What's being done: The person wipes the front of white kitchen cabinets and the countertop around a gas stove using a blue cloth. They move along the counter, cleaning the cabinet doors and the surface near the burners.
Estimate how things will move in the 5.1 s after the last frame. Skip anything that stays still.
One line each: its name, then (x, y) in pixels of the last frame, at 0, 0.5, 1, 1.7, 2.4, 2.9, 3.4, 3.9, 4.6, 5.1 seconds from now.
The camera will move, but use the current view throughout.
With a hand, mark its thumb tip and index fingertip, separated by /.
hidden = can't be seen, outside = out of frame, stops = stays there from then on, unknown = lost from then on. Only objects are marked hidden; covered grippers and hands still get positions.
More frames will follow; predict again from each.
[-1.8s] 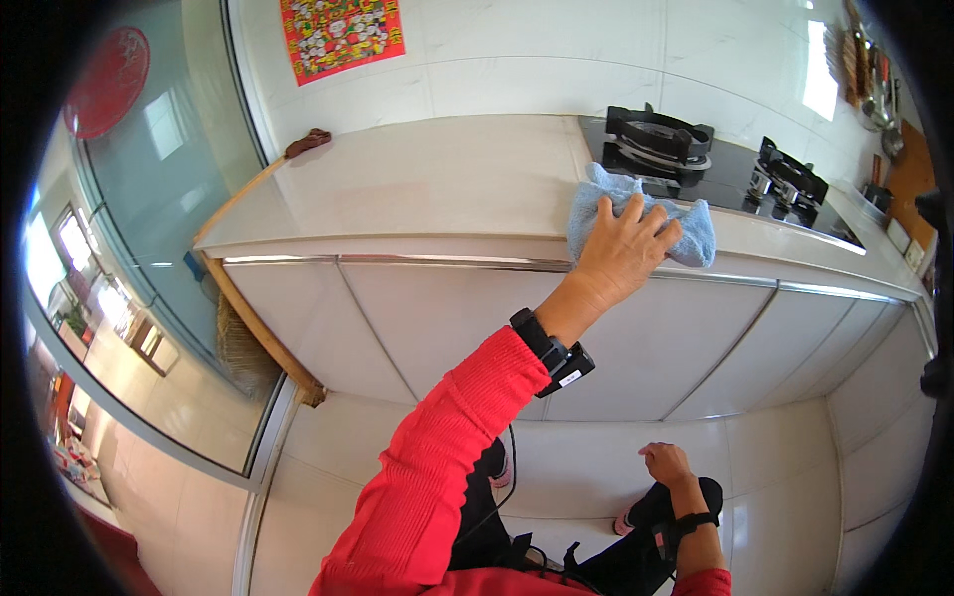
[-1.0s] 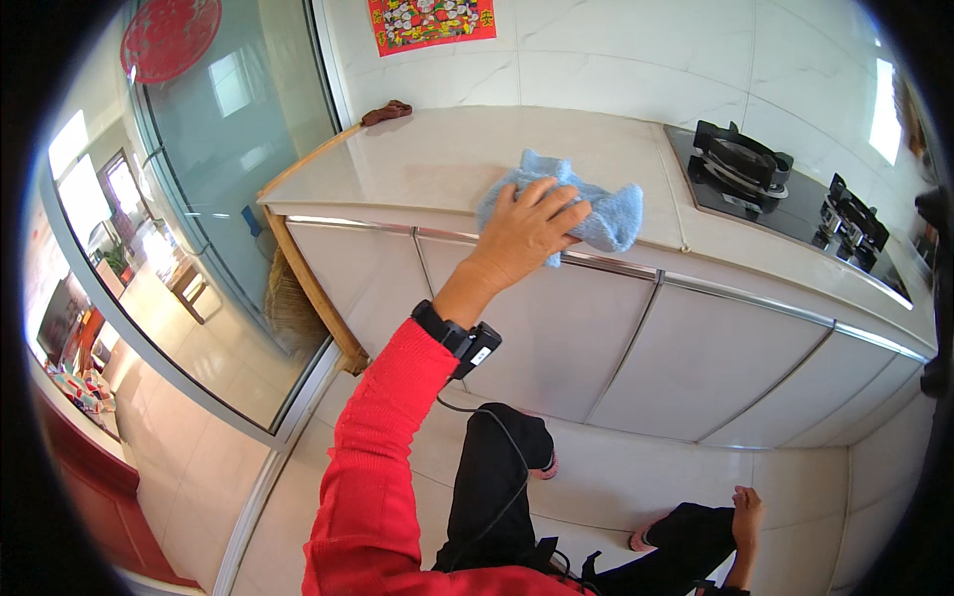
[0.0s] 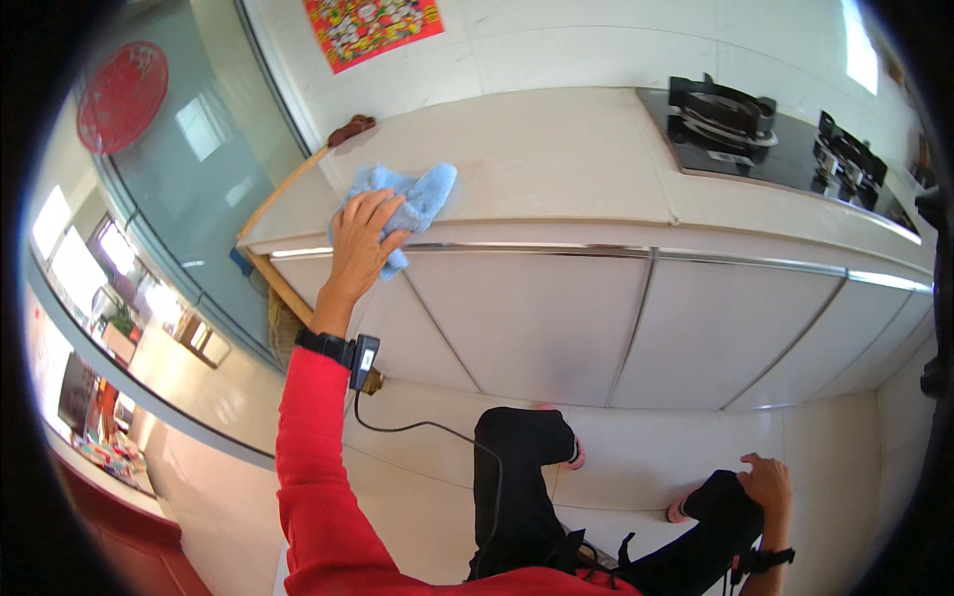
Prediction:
light blue cloth: (388, 212) (511, 207) (646, 207) (807, 218) (837, 229) (776, 212) (674, 205) (549, 204) (556, 211) (670, 212)
left hand: (405, 234)/(402, 196) (528, 238)/(545, 195) (662, 242)/(687, 201) (828, 255)/(833, 224) (847, 257)/(866, 241) (784, 249)/(816, 228) (685, 244)/(726, 210) (561, 240)/(590, 195) (563, 249)/(603, 206) (664, 244)/(722, 233)
right hand: (744, 473)/(747, 463) (663, 447)/(658, 432) (671, 439)/(666, 427) (659, 438)/(655, 427) (668, 432)/(664, 424) (675, 434)/(671, 421) (671, 433)/(668, 420) (668, 433)/(665, 421) (661, 434)/(657, 423) (659, 433)/(653, 423)

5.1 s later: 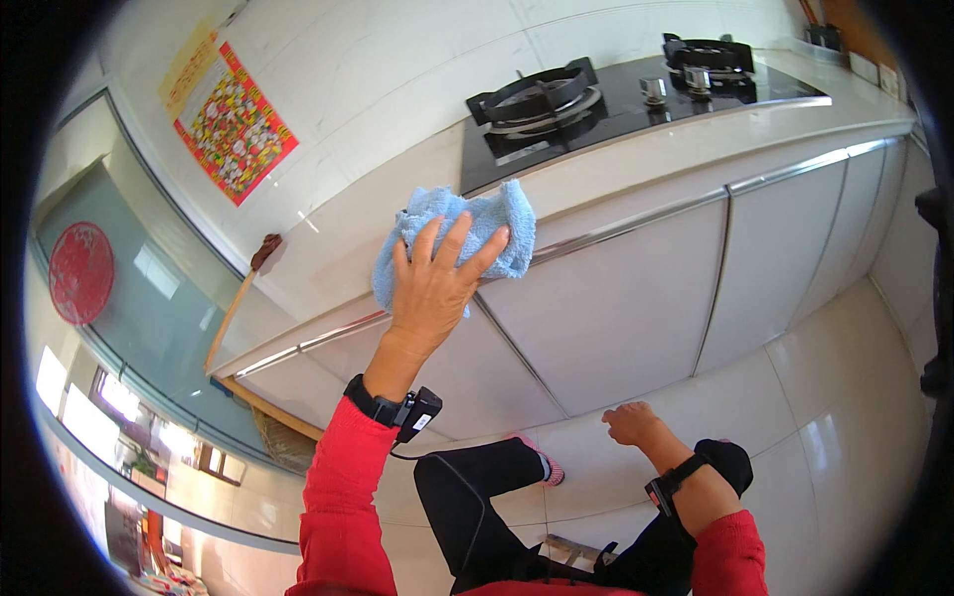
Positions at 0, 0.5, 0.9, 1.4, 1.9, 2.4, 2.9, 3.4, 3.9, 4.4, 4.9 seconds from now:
light blue cloth: (453, 241) (565, 194) (653, 167) (600, 181) (495, 223) (396, 265) (332, 300) (367, 282) (456, 243) (571, 196) (661, 164)
left hand: (473, 269)/(509, 235) (584, 215)/(634, 199) (673, 181)/(716, 169) (614, 212)/(658, 191) (508, 251)/(549, 231) (423, 303)/(426, 286) (340, 321)/(325, 280) (394, 307)/(380, 263) (473, 271)/(480, 218) (583, 220)/(607, 171) (676, 184)/(696, 140)

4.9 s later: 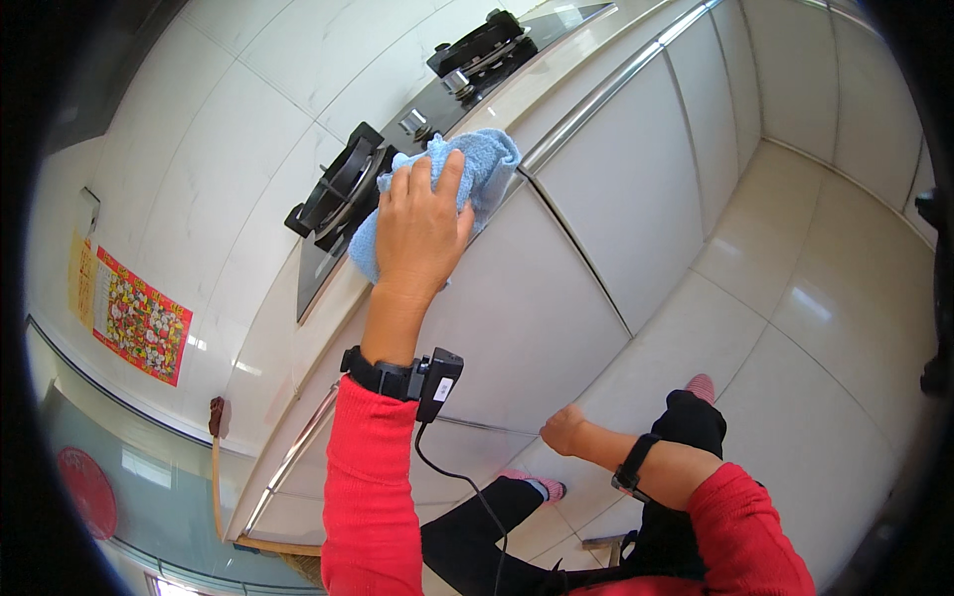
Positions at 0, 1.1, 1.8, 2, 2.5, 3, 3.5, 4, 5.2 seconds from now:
light blue cloth: (434, 198) (523, 122) (499, 231) (479, 260) (423, 331) (364, 404) (388, 393) (463, 323) (367, 403)
left hand: (463, 204)/(454, 153) (570, 144)/(581, 123) (528, 243)/(533, 220) (504, 272)/(510, 248) (449, 336)/(449, 319) (386, 406)/(377, 388) (414, 401)/(400, 378) (494, 333)/(491, 307) (391, 414)/(394, 397)
right hand: (558, 442)/(555, 440) (554, 438)/(553, 438) (559, 429)/(559, 428) (559, 428)/(560, 425) (567, 429)/(559, 421) stops

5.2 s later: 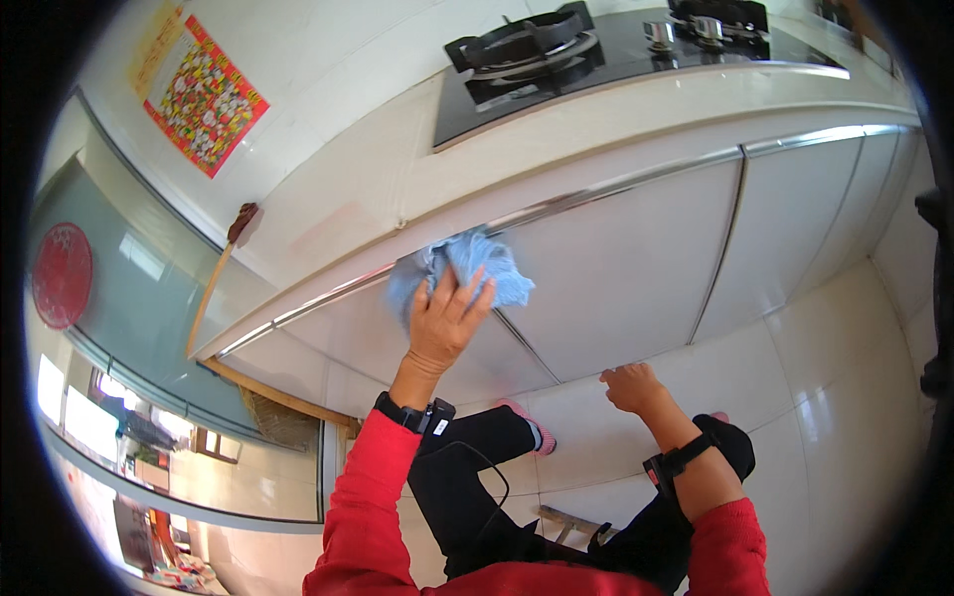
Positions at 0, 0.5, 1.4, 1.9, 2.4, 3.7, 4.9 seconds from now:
light blue cloth: (456, 274) (362, 237) (291, 266) (381, 223) (504, 165) (474, 177) (665, 108)
left hand: (475, 298)/(494, 282) (383, 260)/(375, 221) (301, 254)/(299, 244) (418, 215)/(405, 192) (570, 179)/(553, 148) (498, 200)/(507, 144) (702, 131)/(708, 84)

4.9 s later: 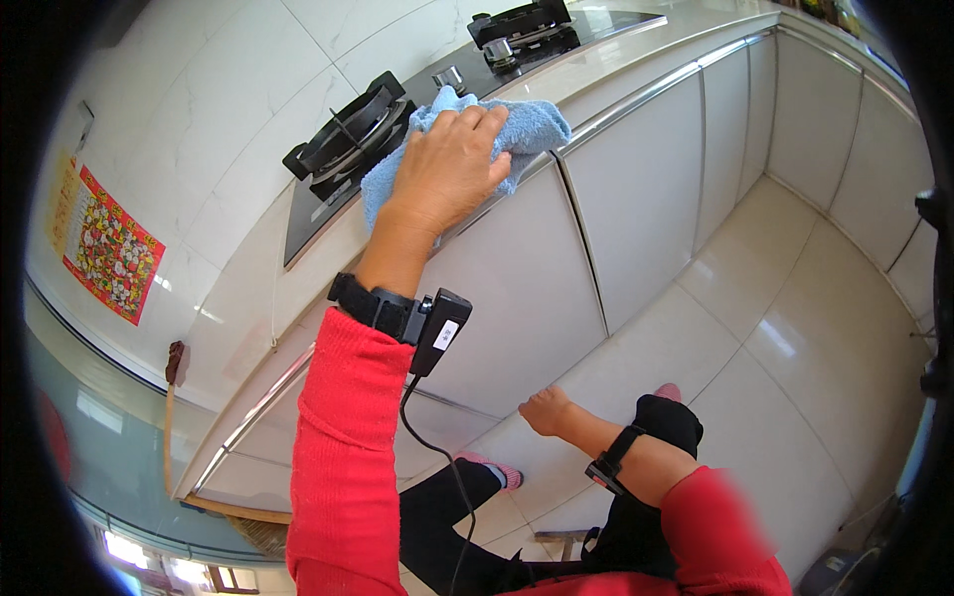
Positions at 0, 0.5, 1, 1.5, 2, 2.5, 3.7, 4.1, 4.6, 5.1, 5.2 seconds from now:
light blue cloth: (459, 153) (384, 212) (276, 327) (223, 384) (229, 389) (285, 329) (491, 281) (419, 353) (358, 349) (465, 269) (489, 253)
left hand: (500, 158)/(495, 111) (419, 228)/(416, 173) (300, 332)/(289, 292) (227, 373)/(220, 359) (237, 378)/(229, 360) (325, 352)/(319, 320) (511, 305)/(522, 284) (433, 374)/(447, 351) (385, 364)/(389, 351) (488, 298)/(505, 273) (510, 284)/(523, 260)

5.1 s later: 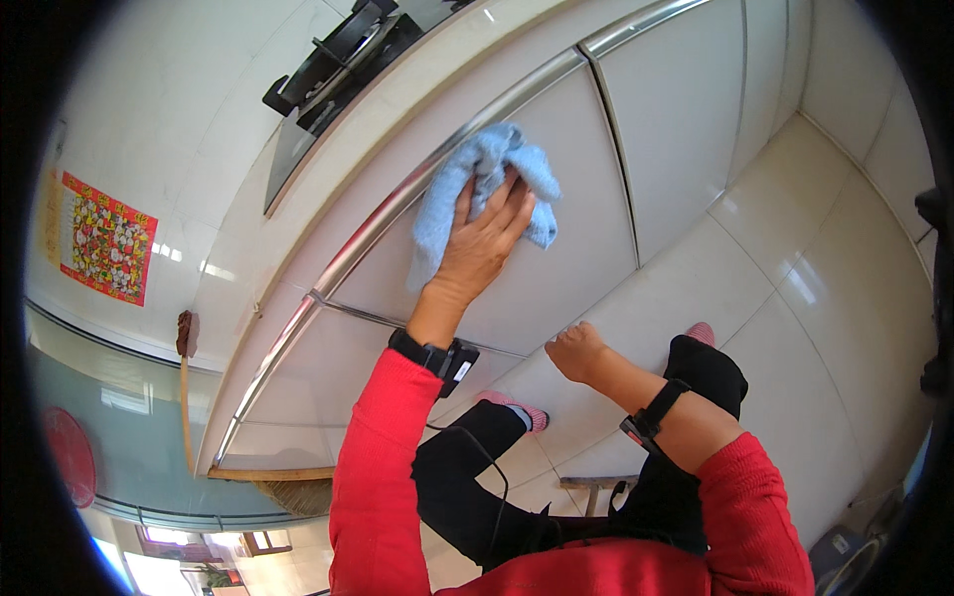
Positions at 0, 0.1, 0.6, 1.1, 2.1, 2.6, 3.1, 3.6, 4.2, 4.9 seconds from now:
light blue cloth: (480, 194) (508, 175) (576, 194) (579, 257) (418, 295) (332, 339) (296, 395) (332, 409) (543, 324) (467, 78)
left hand: (509, 227)/(528, 197) (534, 209)/(549, 181) (593, 219)/(605, 201) (580, 274)/(592, 256) (435, 317)/(455, 293) (357, 342)/(338, 321) (307, 385)/(273, 392) (313, 403)/(305, 413) (554, 359)/(543, 316) (372, 185)/(335, 154)
right hand: (559, 359)/(561, 358) (560, 361)/(561, 359) (557, 369)/(558, 366) (565, 384)/(566, 382) (565, 369)/(563, 366) (570, 360)/(569, 358) (578, 363)/(569, 354) (575, 365)/(566, 356) (554, 306)/(526, 300) (448, 85)/(422, 39)

